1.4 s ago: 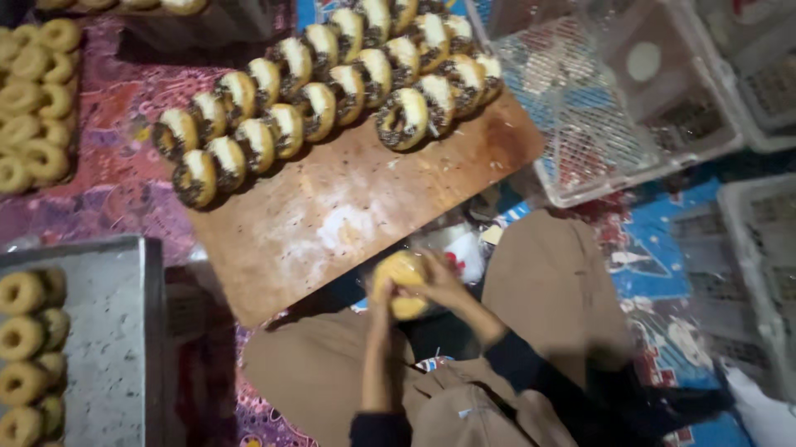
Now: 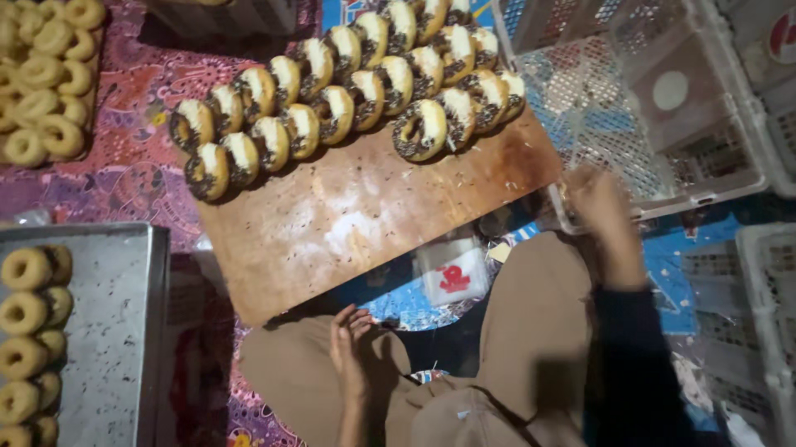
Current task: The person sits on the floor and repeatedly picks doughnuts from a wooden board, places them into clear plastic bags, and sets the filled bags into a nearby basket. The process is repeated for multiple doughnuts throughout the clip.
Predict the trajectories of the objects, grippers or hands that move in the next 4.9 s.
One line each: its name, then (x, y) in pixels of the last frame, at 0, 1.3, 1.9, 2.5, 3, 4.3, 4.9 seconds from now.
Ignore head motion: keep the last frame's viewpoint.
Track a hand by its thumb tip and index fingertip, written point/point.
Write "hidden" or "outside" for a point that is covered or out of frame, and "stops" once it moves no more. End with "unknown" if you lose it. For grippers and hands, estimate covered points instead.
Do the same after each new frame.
chocolate and cheese doughnut: (419, 130) (419, 130) (419, 130) (392, 170) (363, 279) (442, 338) (393, 335)
clear plastic bag with red logo: hidden (454, 269) (533, 233) (307, 251) (354, 282) (442, 339) (395, 346)
left hand: (342, 328)/(352, 311) (474, 286)/(453, 259) (488, 304)/(455, 264) (266, 264)/(290, 245) (323, 287)/(326, 242) (433, 392)/(427, 389) (357, 313)/(350, 310)
right hand: (560, 202)/(559, 194) (468, 285)/(458, 263) (474, 248)/(488, 202) (401, 199)/(390, 122) (376, 323)/(390, 243) (447, 381)/(443, 368) (427, 321)/(424, 295)

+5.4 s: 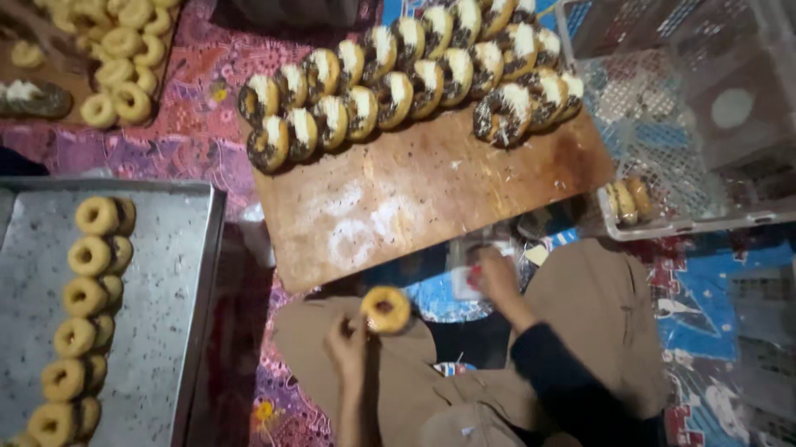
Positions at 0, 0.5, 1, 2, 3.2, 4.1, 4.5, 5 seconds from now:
chocolate and cheese doughnut: (386, 309) (409, 268) stops
chocolate and cheese doughnut: (501, 115) (501, 115) (501, 115) (501, 115) (431, 202) (394, 259) (383, 251) (452, 266)
clear plastic bag with red logo: (383, 312) (409, 267) stops
clear plastic bag with red logo: hidden (475, 264) (510, 256) (359, 224) (351, 255) (385, 259) (380, 252) (452, 265)
left hand: (363, 313)/(360, 322) (468, 274)/(438, 256) (540, 290)/(511, 233) (336, 215)/(343, 210) (314, 262)/(340, 241) (366, 265)/(365, 219) (385, 267)/(392, 223) (400, 286)/(391, 271)
right hand: (465, 274)/(469, 266) (482, 271)/(479, 262) (523, 264)/(526, 233) (485, 192)/(460, 138) (428, 231)/(464, 154) (405, 298)/(441, 212) (432, 275)/(449, 210) (451, 289)/(445, 232)

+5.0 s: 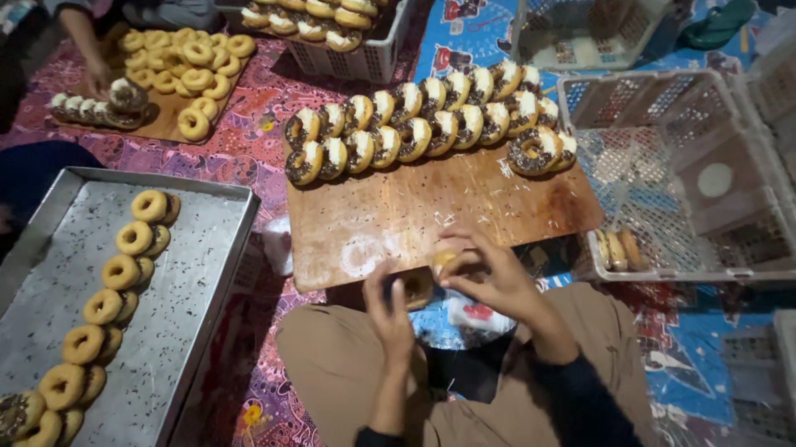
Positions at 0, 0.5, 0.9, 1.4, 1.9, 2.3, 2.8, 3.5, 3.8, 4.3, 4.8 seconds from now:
chocolate and cheese doughnut: (454, 261) (474, 278) (432, 292) (440, 299) (425, 287) (415, 315) (420, 325) (345, 305) (349, 336) (416, 296) (413, 289)
clear plastic bag with red logo: (454, 261) (473, 278) (434, 294) (440, 302) (429, 287) (415, 319) (421, 336) (346, 306) (349, 339) (416, 296) (413, 289)
clear plastic bag with red logo: hidden hidden hidden hidden hidden hidden hidden hidden hidden (479, 306) (549, 286)
left hand: (408, 281)/(401, 268) (464, 308)/(461, 303) (440, 316)/(436, 307) (442, 339)/(434, 331) (419, 300)/(407, 297) (392, 295)/(388, 293) (389, 279)/(388, 278) (319, 322)/(316, 325) (327, 353)/(325, 361) (401, 299)/(392, 300) (550, 337)/(563, 311)
right hand: (451, 281)/(451, 233) (481, 311)/(476, 288) (599, 260)/(604, 255) (460, 333)/(455, 318) (578, 301)/(577, 274) (530, 287)/(527, 287) (484, 300)/(481, 286) (375, 306)/(384, 311) (379, 341)/(393, 341) (488, 293)/(490, 288) (521, 308)/(532, 283)

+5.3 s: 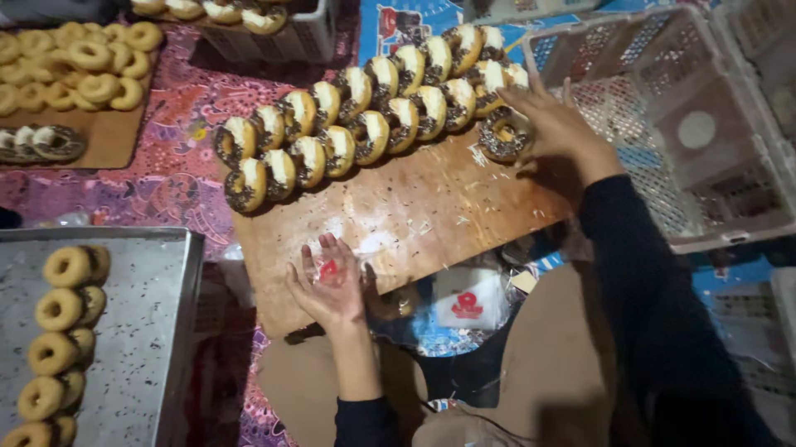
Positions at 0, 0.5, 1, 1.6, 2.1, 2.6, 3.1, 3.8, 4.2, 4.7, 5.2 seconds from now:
chocolate and cheese doughnut: (505, 134) (473, 214) (442, 330) (407, 307) (474, 396) (472, 362) (431, 358) (381, 316) stops
clear plastic bag with red logo: (331, 269) (359, 283) (395, 316) (400, 315) (484, 414) (478, 377) (430, 375) (381, 316) stops
clear plastic bag with red logo: hidden hidden hidden hidden hidden hidden hidden hidden (466, 309) (535, 310) (340, 297)
left hand: (296, 265)/(313, 246) (315, 286)/(346, 258) (365, 324)/(370, 277) (427, 334)/(431, 272) (435, 344)/(437, 333) (472, 402)/(463, 392) (388, 324)/(389, 324) (356, 338)/(354, 343) (429, 318)/(401, 309) (519, 338)/(504, 301) (311, 292)/(324, 279)
right hand: (508, 171)/(492, 98) (465, 244)/(482, 181) (431, 358)/(469, 278) (456, 346)/(488, 286) (475, 385)/(441, 330) (483, 396)/(480, 392) (467, 338)/(467, 311) (465, 303)/(477, 294) (475, 294)/(475, 294) (505, 322)/(523, 271) (515, 170)/(526, 105)

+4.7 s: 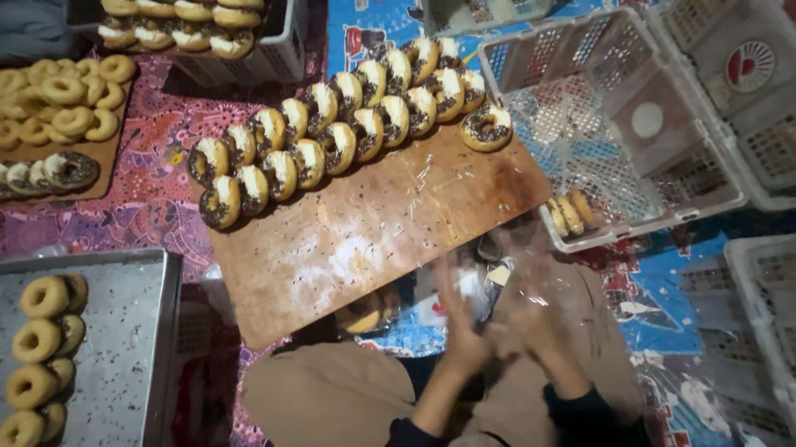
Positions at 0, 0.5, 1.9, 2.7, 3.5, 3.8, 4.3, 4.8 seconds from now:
chocolate and cheese doughnut: (359, 313) (359, 313) (359, 313) (359, 313) (359, 313) (359, 313) (424, 322) (507, 333)
chocolate and cheese doughnut: (486, 128) (483, 120) (462, 382) (425, 384) (306, 363) (338, 390) (379, 316) (506, 314)
clear plastic bag with red logo: (359, 313) (359, 313) (359, 313) (359, 313) (359, 313) (359, 313) (424, 322) (507, 333)
clear plastic bag with red logo: (504, 286) (320, 294) (466, 364) (428, 376) (309, 368) (341, 392) (382, 315) (507, 314)
left hand: (488, 313)/(472, 279) (289, 291)/(302, 277) (425, 319)/(422, 304) (382, 334)/(381, 334) (284, 410)/(283, 412) (322, 416)/(318, 430) (363, 301)/(366, 304) (510, 394)/(455, 316)
right hand: (479, 301)/(491, 250) (481, 156)/(485, 93) (461, 349)/(435, 307) (515, 325)/(498, 272) (346, 362)/(352, 366) (367, 390)/(379, 393) (381, 302)/(392, 296) (507, 362)/(521, 305)

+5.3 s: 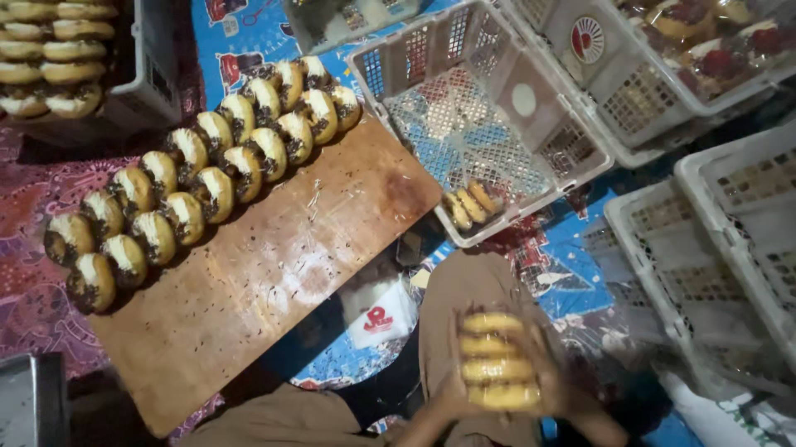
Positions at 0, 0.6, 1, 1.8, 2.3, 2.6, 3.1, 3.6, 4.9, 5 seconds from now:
chocolate and cheese doughnut: (502, 396) (497, 192) stops
chocolate and cheese doughnut: (498, 370) (511, 185) stops
chocolate and cheese doughnut: (493, 346) hidden hidden (526, 183) stops
chocolate and cheese doughnut: (490, 323) hidden hidden hidden (542, 176) stops
chocolate and cheese doughnut: (91, 283) (91, 283) (91, 283) (91, 283) (91, 283) (91, 283) (91, 283) (91, 283) (299, 361) (315, 361)
clear plastic bag with red logo: (502, 396) (497, 192) stops
clear plastic bag with red logo: (498, 370) hidden hidden (510, 191) stops
clear plastic bag with red logo: (493, 346) hidden hidden (526, 183) stops
clear plastic bag with red logo: (490, 323) hidden hidden hidden (542, 176) stops
clear plastic bag with red logo: hidden hidden hidden hidden (377, 318) (375, 327) (399, 296) outside (262, 406) (284, 406)
left hand: (510, 413)/(483, 322) (353, 359)/(368, 330) (333, 367)/(348, 342) (351, 381)/(369, 355) (378, 396)/(370, 381) (373, 393)/(365, 381) (420, 355)/(416, 330) outside (269, 401)/(260, 369) (274, 405)/(256, 384)
right hand: (508, 385)/(506, 314) (499, 175)/(516, 163) (500, 157)/(519, 144) (508, 154)/(519, 145) (370, 306)/(374, 290) (379, 312)/(378, 308) (396, 313)/(379, 289) (79, 335)/(49, 289) (287, 421)/(279, 372) (303, 435)/(274, 397)

